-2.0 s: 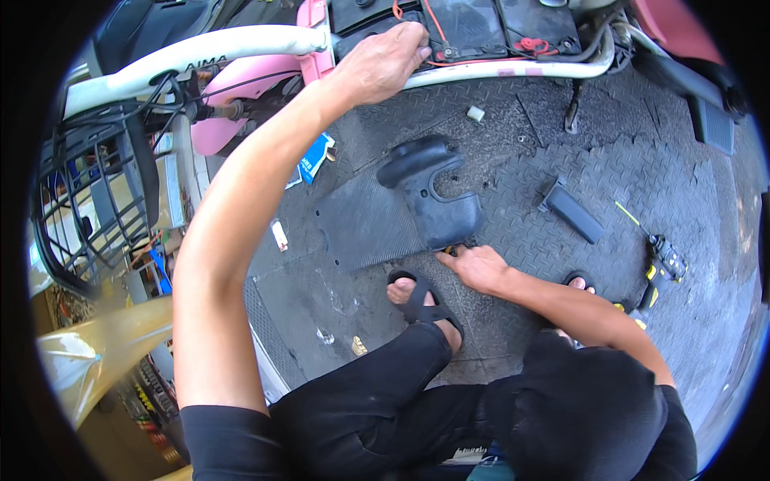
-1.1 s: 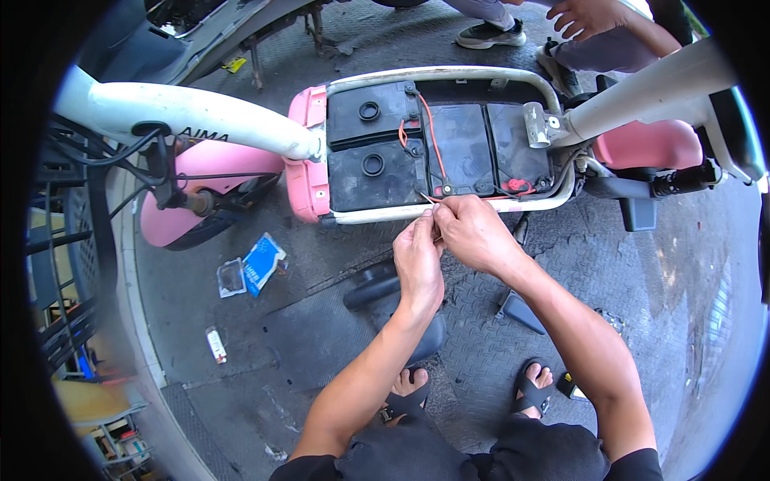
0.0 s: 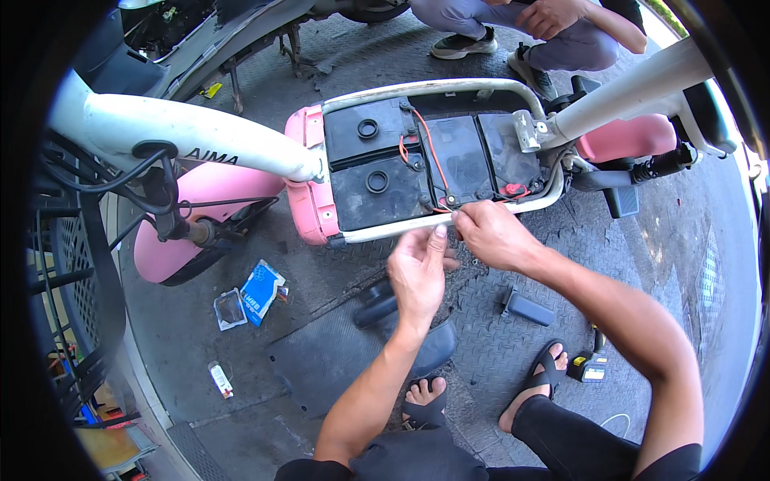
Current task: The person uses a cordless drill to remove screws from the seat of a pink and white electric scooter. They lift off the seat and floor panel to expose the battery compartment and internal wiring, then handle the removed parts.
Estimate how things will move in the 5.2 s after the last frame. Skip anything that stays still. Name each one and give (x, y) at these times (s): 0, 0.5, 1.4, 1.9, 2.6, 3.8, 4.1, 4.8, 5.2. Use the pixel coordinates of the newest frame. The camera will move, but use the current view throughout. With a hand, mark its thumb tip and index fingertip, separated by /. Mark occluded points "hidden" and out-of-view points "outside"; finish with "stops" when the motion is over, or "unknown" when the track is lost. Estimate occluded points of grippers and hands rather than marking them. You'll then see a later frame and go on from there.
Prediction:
small wooden-handled screwdriver: (448, 212) (469, 193) (427, 130) (420, 131) (413, 108) (463, 154) (480, 172) (525, 361) (504, 347)
left hand: (442, 227)/(443, 231) (412, 184)/(401, 170) (395, 185)/(382, 172) (393, 185)/(382, 174) (393, 186)/(383, 176) (387, 184)/(377, 181) (376, 181)/(360, 146) (377, 195)/(370, 168) (365, 162)/(361, 153)
right hand: (454, 213)/(463, 231) (476, 193)/(484, 203) (431, 132)/(442, 140) (424, 134)/(437, 142) (423, 110)/(432, 115) (390, 91)/(406, 74) (488, 179)/(493, 162) (529, 367)/(537, 364) (516, 364)/(511, 348)

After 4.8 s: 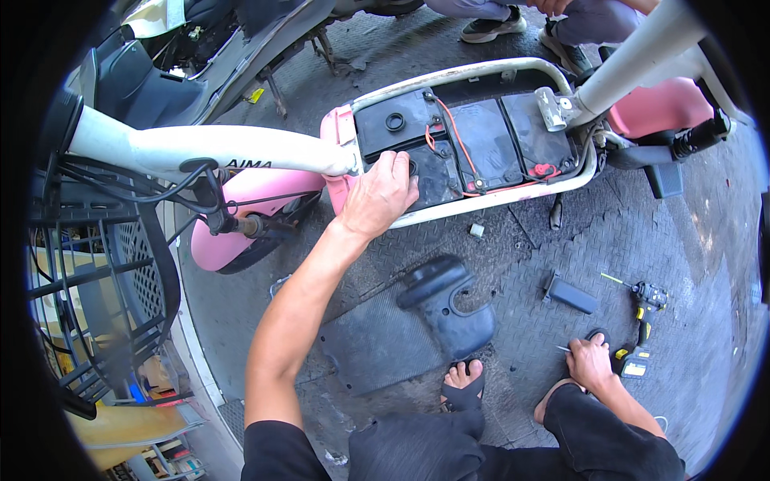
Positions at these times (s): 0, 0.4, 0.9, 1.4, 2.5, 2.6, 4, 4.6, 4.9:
black plastic floor panel: (403, 328) (403, 328) (403, 328) (403, 328) (403, 328) (403, 328) (350, 370) (383, 324) (386, 319)
small wooden-handled screwdriver: (567, 350) (547, 334) (550, 337) (555, 341) stops
round black rubber pad: (395, 121) (395, 121) (393, 114) hidden (509, 319) (513, 313) (463, 338) (465, 323) (458, 312)
left hand: (413, 183)/(403, 158) (398, 153)/(395, 145) (398, 122)/(393, 95) (411, 126)/(400, 110) (492, 350)/(470, 316) (486, 358)/(461, 322) (308, 374)/(312, 362) (347, 346)/(349, 336) (353, 343)/(354, 331)
right hand: (571, 356)/(579, 354) (558, 352)/(554, 335) (558, 341)/(554, 328) (522, 284)/(517, 268) (502, 342)/(496, 316) (511, 328)/(506, 308) (464, 343)/(460, 336) (463, 336)/(464, 313) (460, 323)/(456, 305)

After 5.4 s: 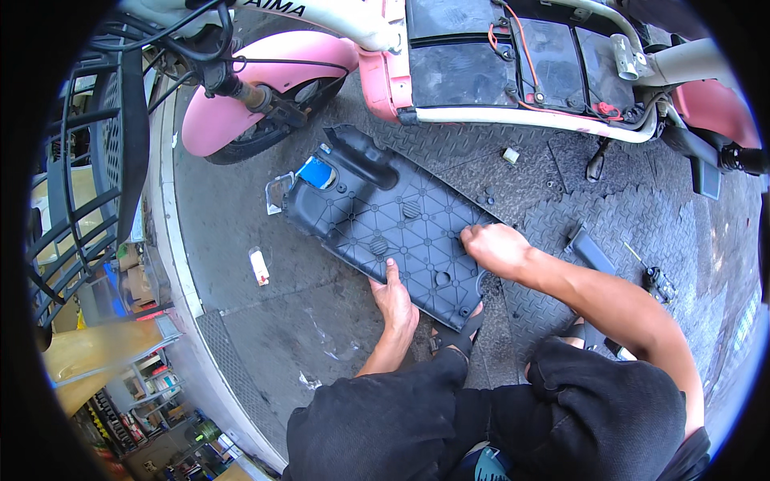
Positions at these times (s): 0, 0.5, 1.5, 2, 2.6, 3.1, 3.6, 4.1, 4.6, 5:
black plastic floor panel: (397, 228) (400, 231) (403, 229) (394, 228) (292, 275) (350, 287) (403, 256) stops
black and yellow cordless drill: (657, 289) (657, 289) (657, 289) (657, 289) (657, 289) (645, 312) (693, 265) (706, 308) (713, 271) (713, 259)
left hand: (391, 260)/(379, 250) (396, 264)/(385, 253) (446, 278)/(414, 264) (431, 270)/(403, 262) (287, 378)/(264, 363) (359, 351)/(341, 330) (545, 152)/(543, 128) (598, 116)/(598, 107) (590, 117)/(591, 102) (588, 117)/(589, 101)
right hand: (476, 250)/(474, 242) (464, 253)/(474, 235) (449, 287)/(447, 260) (458, 238)/(482, 204) (589, 250)/(597, 240) (637, 312)/(642, 302) (697, 242)/(667, 241) (704, 294)/(681, 291) (690, 256)/(678, 257) (684, 242)/(677, 248)

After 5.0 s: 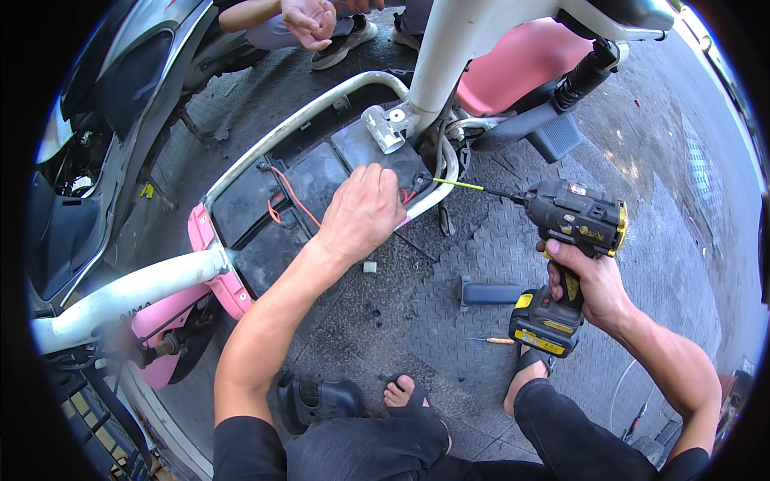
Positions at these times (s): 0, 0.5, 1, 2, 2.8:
black and yellow cordless drill: (568, 267) (563, 270) (529, 275) (538, 283) (561, 292)
left hand: (395, 204)/(383, 193) (373, 208)/(372, 194) (368, 226)/(364, 213) (377, 220)/(364, 206) (361, 224)/(349, 220)
right hand: (546, 247)/(546, 253) (543, 248)/(536, 251) (515, 248)/(515, 251) (521, 259)/(519, 258) (543, 267)/(537, 269)

